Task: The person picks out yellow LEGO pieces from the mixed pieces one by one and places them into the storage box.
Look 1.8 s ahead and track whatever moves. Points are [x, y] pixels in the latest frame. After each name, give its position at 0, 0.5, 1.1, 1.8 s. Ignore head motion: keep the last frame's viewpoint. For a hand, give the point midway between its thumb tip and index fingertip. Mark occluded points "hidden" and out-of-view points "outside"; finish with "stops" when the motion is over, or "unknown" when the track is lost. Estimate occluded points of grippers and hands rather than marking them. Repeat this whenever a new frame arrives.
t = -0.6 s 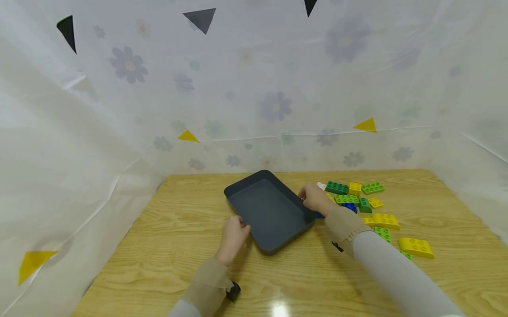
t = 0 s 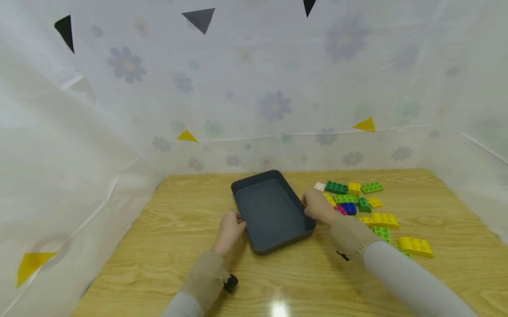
left hand: [245, 221] [247, 213] stops
right hand: [307, 208] [309, 214] stops

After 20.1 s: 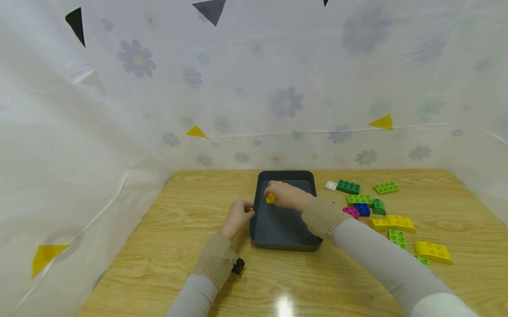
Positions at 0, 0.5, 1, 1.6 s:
flat square yellow brick: [271, 199] [268, 207] [269, 211] [269, 211]
right hand: [271, 201] [267, 209] [269, 213] [268, 213]

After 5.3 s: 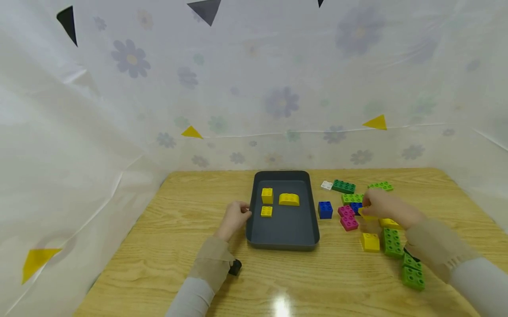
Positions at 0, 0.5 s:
right hand: [365, 213] [341, 195]

